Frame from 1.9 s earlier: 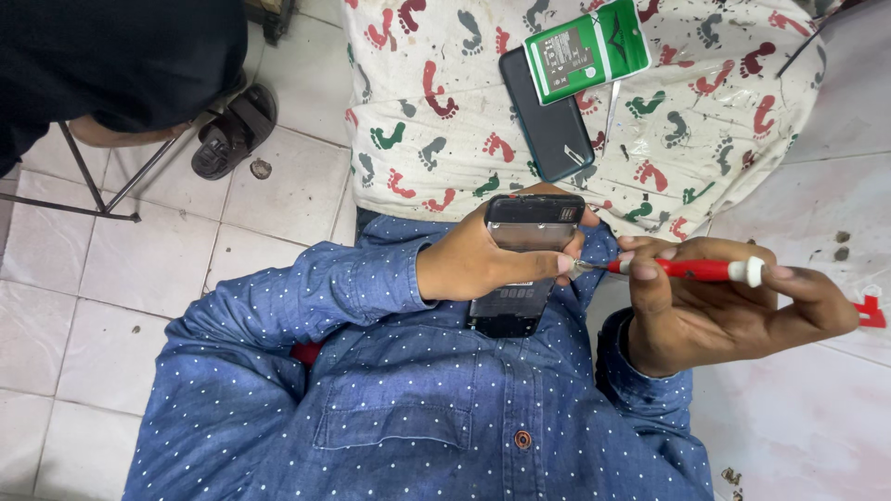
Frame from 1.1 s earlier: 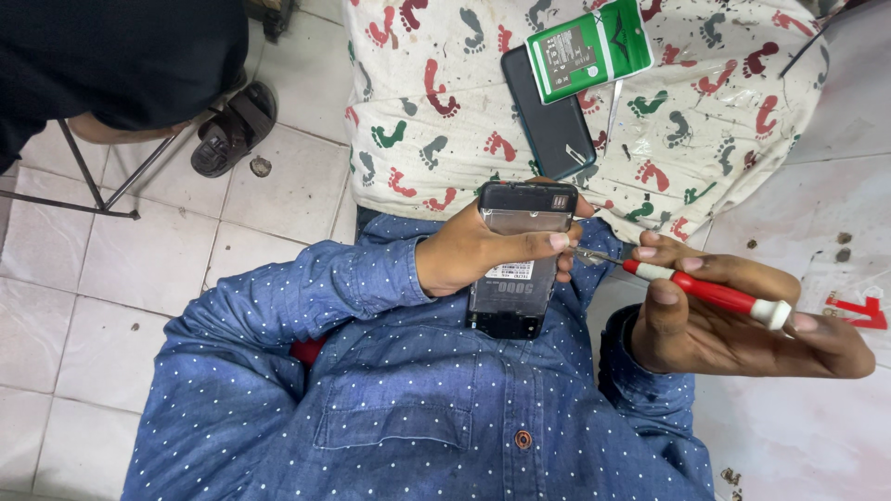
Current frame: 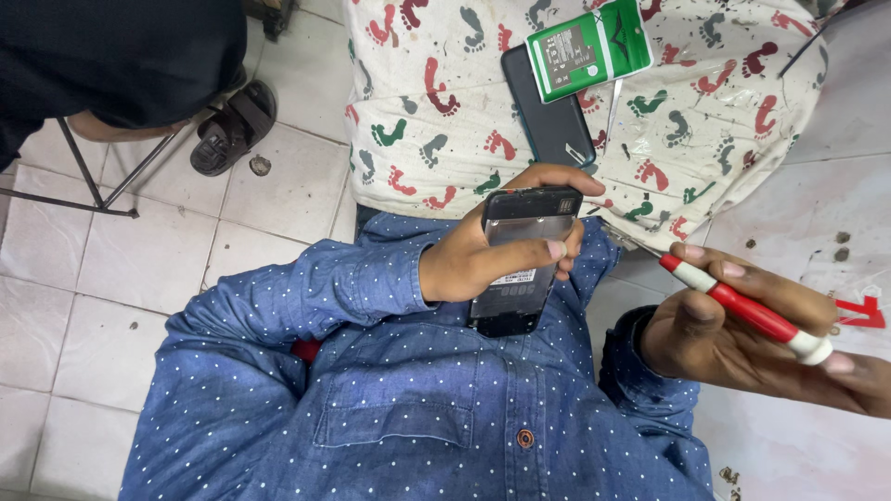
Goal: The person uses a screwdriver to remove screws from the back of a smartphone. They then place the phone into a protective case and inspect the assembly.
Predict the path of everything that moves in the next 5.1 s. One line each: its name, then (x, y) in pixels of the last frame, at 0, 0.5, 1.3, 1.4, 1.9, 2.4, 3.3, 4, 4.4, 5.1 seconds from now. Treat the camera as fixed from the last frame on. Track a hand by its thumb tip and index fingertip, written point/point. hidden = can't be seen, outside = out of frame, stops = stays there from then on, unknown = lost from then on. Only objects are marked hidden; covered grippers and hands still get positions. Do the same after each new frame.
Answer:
black smartphone with back cover removed: (522, 259) (526, 262) (531, 264) (531, 262) (536, 269) (535, 265) (530, 268) (532, 285) (535, 345) (537, 353)
red and white screwdriver: (717, 289) (682, 299) (683, 305) (678, 300) (680, 317) (671, 309) (666, 305) (740, 367) (706, 445) (659, 445)
left hand: (565, 252)/(593, 195) (562, 279)/(597, 211) (550, 285)/(604, 215) (546, 282)/(600, 216) (548, 291)/(605, 229) (543, 284)/(607, 217) (547, 285)/(601, 221) (567, 280)/(603, 248) (570, 350)/(610, 326) (567, 354)/(610, 333)
right hand: (697, 286)/(853, 344) (669, 284)/(755, 315) (644, 291)/(778, 337) (636, 284)/(713, 273) (646, 299)/(707, 286) (642, 297)/(787, 340) (639, 293)/(754, 340) (733, 381)/(766, 346) (721, 469)/(736, 444) (681, 468)/(685, 445)

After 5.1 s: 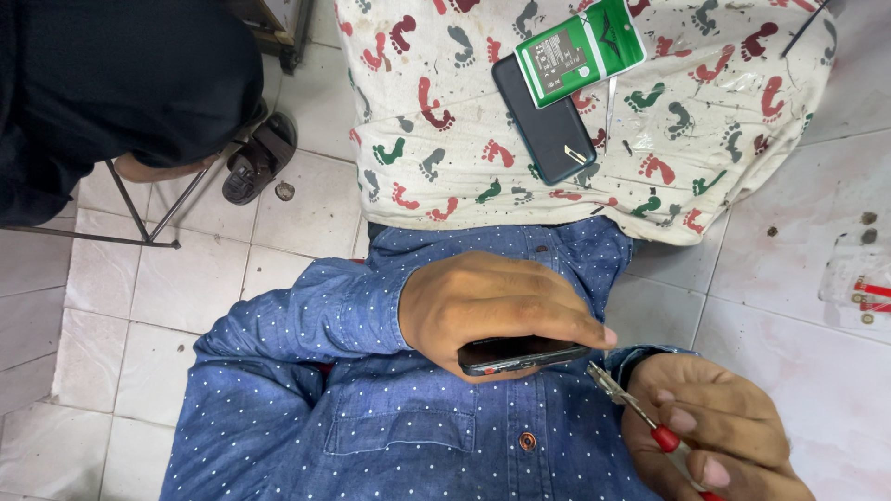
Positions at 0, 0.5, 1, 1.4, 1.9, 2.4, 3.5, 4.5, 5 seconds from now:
black smartphone with back cover removed: (522, 355) (530, 265) (527, 273) (526, 275) (528, 282) (521, 278) (525, 270) (518, 202) (519, 207)
red and white screwdriver: (668, 443) (714, 294) (704, 284) (697, 298) (704, 298) (699, 275) (710, 248) (591, 321) (564, 326)
left hand: (554, 354)/(591, 331) (567, 229)/(566, 182) (568, 289)/(575, 257) (565, 283)/(574, 255) (564, 269)/(564, 251) (562, 261)/(562, 241) (569, 256)/(565, 240) (496, 158)/(565, 158) (493, 162)/(568, 161)
right hand: (690, 466)/(696, 441) (727, 309)/(885, 337) (704, 276)/(871, 296) (683, 281)/(785, 322) (701, 286)/(805, 327) (697, 266)/(837, 287) (705, 250)/(875, 253) (576, 319)/(591, 306) (550, 321)/(569, 311)

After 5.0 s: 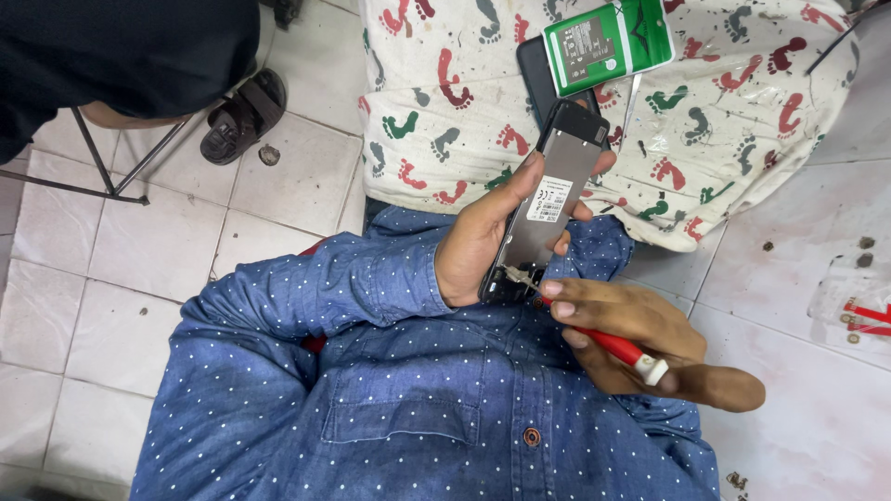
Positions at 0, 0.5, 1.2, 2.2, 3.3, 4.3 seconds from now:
black smartphone with back cover removed: (546, 203) (535, 199) (534, 195) (533, 178) (554, 224) (561, 225)
red and white screwdriver: (588, 327) (578, 306) (565, 302) (574, 305) (676, 295) (717, 299)
left hand: (528, 155)/(599, 162) (518, 151)/(583, 152) (512, 141)/(581, 148) (507, 131)/(584, 130) (548, 185)/(568, 120) (577, 273)/(583, 246)
right hand: (572, 321)/(596, 312) (552, 309)/(686, 336) (538, 304)/(597, 274) (560, 310)/(595, 288) (673, 298)/(837, 320) (709, 305)/(873, 346)

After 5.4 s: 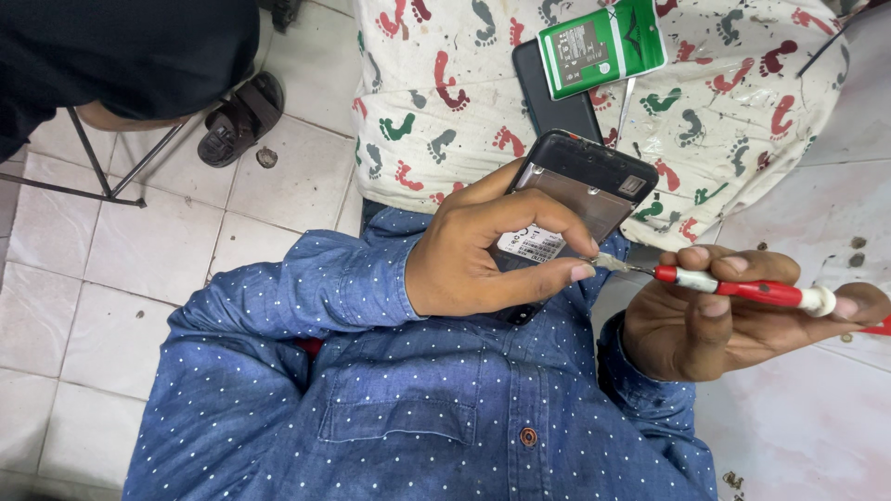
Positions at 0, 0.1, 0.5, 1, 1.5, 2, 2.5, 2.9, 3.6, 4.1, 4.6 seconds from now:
black smartphone with back cover removed: (560, 227) (560, 227) (561, 230) (555, 234) (557, 228) (557, 242) (544, 265) (547, 263) (539, 253) (540, 236) (541, 223)
red and white screwdriver: (710, 284) (710, 286) (709, 297) (686, 316) (675, 337) (671, 347) (668, 345) (677, 333) (664, 316) (698, 299) (682, 292)
left hand: (574, 280)/(580, 246) (573, 281)/(580, 244) (573, 280)/(579, 256) (566, 253)/(567, 251) (559, 272)/(561, 256) (562, 284)/(567, 272) (571, 288)/(574, 283) (567, 304)/(570, 289) (558, 278)/(575, 273) (573, 242)/(574, 238) (573, 220)/(569, 227)
right hand: (713, 277)/(849, 296) (710, 281)/(849, 300) (700, 304)/(859, 330) (671, 321)/(794, 366) (643, 352)/(766, 401) (803, 411)/(665, 359) (793, 380)/(652, 351) (684, 350)/(679, 326) (650, 322)/(658, 307) (694, 297)/(768, 298) (671, 274)/(731, 278)

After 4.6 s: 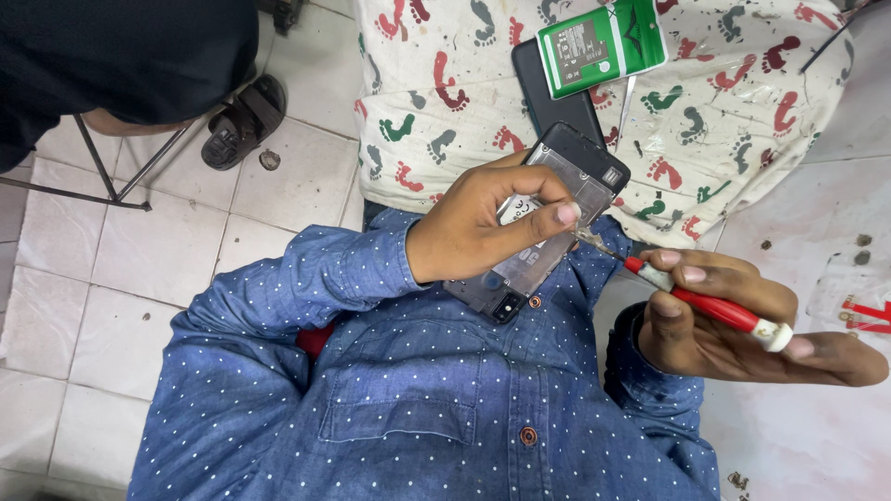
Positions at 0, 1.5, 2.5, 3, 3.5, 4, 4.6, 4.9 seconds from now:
black smartphone with back cover removed: (539, 223) (567, 261) (518, 171) (516, 172) (523, 177) stops
red and white screwdriver: (682, 291) (723, 287) (554, 313) (555, 303) (562, 293) (560, 300) (556, 305) (552, 304)
left hand: (571, 218)/(568, 226) (558, 220)/(604, 249) (491, 134)/(547, 126) (491, 136)/(539, 121) (496, 137)/(549, 131) stops
right hand: (671, 272)/(732, 276) (718, 294)/(868, 291) (539, 307)/(608, 316) (542, 309)/(613, 309) (548, 294)/(648, 294) (546, 304)/(642, 307) (538, 314)/(609, 301) (533, 310)/(617, 307)

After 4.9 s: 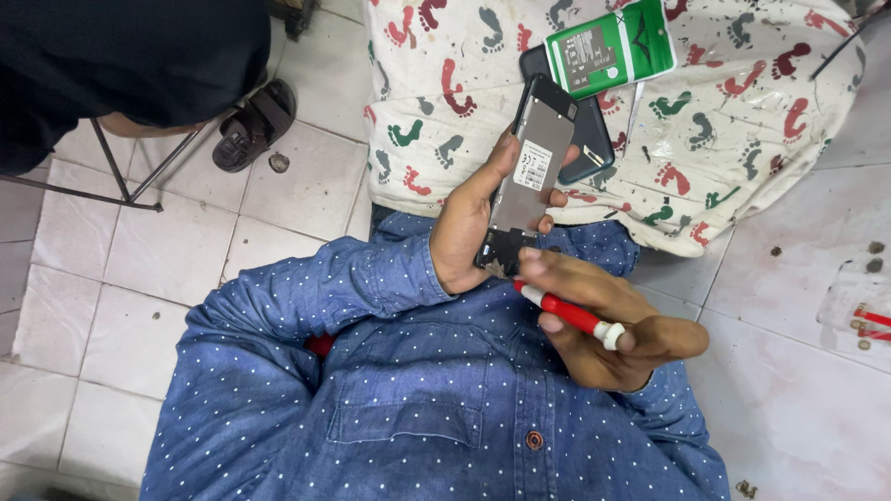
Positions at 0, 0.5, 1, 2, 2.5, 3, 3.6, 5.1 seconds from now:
black smartphone with back cover removed: (529, 175) (525, 178) (535, 171) (560, 218) (553, 216) (535, 225) (533, 222) (551, 221)
red and white screwdriver: (554, 303) (555, 307) (719, 255) (648, 172) stops
left hand: (502, 139)/(552, 130) (502, 141)/(553, 132) (503, 133)/(573, 127) (525, 156)/(577, 180) (556, 203)/(561, 171) (539, 196)/(552, 174) (545, 199)/(551, 177) (483, 146)/(580, 129)
right hand: (536, 309)/(619, 306) (535, 298)/(635, 315) (709, 242)/(824, 244) (586, 209)/(587, 209) (573, 235)/(582, 229) (590, 238)/(572, 235) (587, 233)/(576, 242) (600, 216)/(579, 216)

